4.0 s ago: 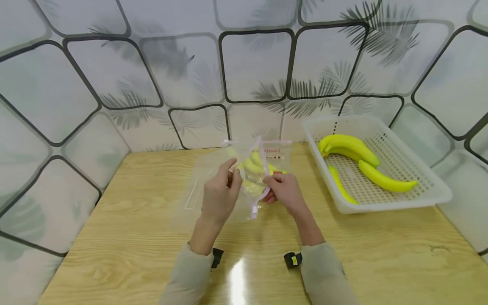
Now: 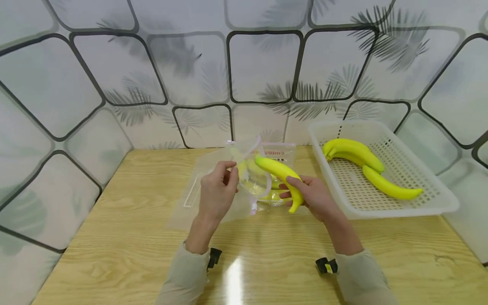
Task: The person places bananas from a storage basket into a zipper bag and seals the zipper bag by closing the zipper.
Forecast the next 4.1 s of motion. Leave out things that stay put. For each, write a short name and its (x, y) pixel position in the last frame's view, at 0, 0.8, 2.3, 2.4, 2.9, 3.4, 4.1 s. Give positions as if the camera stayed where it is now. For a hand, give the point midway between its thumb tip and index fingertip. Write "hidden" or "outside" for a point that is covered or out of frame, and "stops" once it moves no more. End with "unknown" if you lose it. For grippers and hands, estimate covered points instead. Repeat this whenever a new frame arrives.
clear zipper bag with pink zip: (221, 185) (223, 190) (229, 192) (229, 192) (229, 191) (228, 191) (233, 188)
single yellow banana: (282, 173) (275, 182) (264, 180) (258, 180) (255, 178) (254, 182) (240, 183)
left hand: (237, 167) (243, 173) (248, 178) (248, 178) (246, 175) (245, 176) (234, 168)
right hand: (284, 180) (277, 183) (278, 180) (277, 182) (274, 182) stops

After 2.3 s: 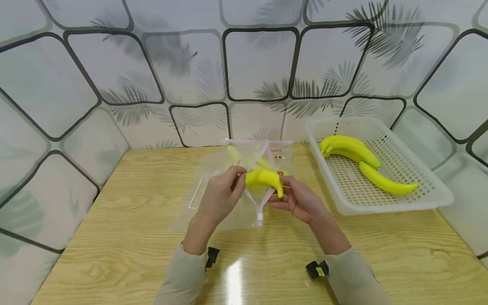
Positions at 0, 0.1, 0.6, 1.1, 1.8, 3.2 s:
single yellow banana: (261, 178) (255, 178) (252, 176) (251, 179) (237, 180) (193, 202)
left hand: (245, 175) (245, 175) (243, 173) (242, 173) (231, 166) (235, 169)
right hand: (275, 178) (274, 179) (271, 179) (269, 180) (269, 180) (270, 188)

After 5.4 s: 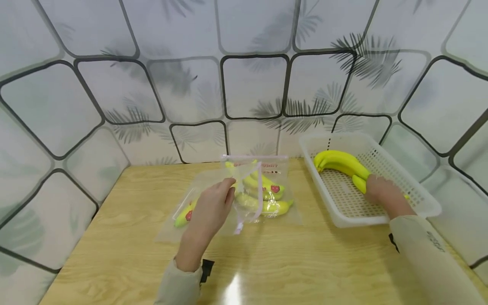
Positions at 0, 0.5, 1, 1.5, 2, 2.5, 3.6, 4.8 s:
single yellow banana: hidden hidden (368, 190) (373, 165) (337, 153) (293, 168) (258, 194) (226, 202)
left hand: (235, 187) (235, 187) (235, 186) (234, 184) (232, 182) (227, 178) stops

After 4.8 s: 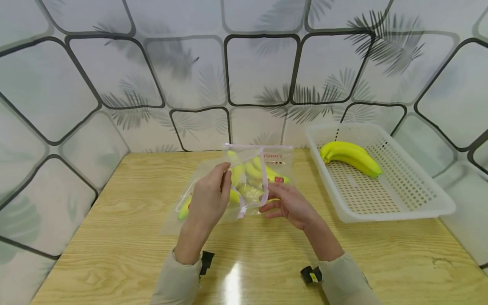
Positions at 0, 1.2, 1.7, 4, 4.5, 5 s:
right hand: (263, 189) (275, 180) (323, 161) unknown

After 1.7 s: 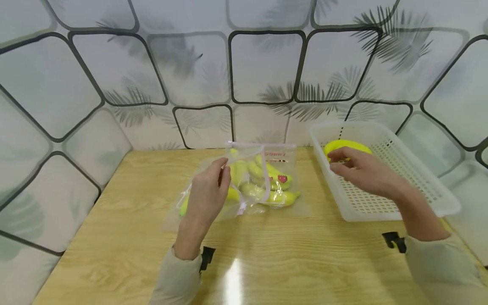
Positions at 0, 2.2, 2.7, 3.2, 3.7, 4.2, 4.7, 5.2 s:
bunch of yellow bananas: (352, 148) hidden (357, 153) (364, 149) (370, 139) (369, 128) (332, 134) (301, 156)

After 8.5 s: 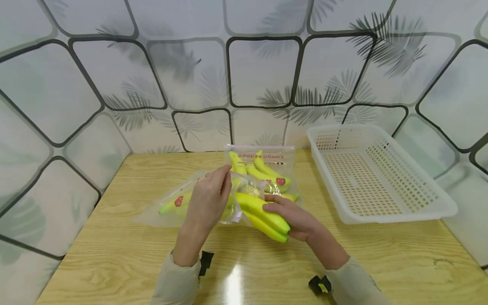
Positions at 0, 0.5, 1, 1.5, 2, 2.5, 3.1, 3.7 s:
clear zipper bag with pink zip: (206, 199) (210, 199) (212, 201) (212, 201) (218, 201) (206, 184) (207, 184) (213, 191)
single yellow banana: (177, 203) (177, 203) (177, 203) (177, 203) (179, 216) (188, 200) (189, 203) (194, 207)
bunch of yellow bananas: (255, 211) (246, 204) (237, 199) (235, 199) (235, 201) (209, 186) (210, 183) (222, 184)
left hand: (232, 172) (230, 171) (230, 172) (228, 172) (231, 177) (197, 143) (200, 140) (197, 176)
right hand: (262, 202) (262, 200) (263, 197) (259, 207) (258, 196) (240, 168) (240, 157) (253, 165)

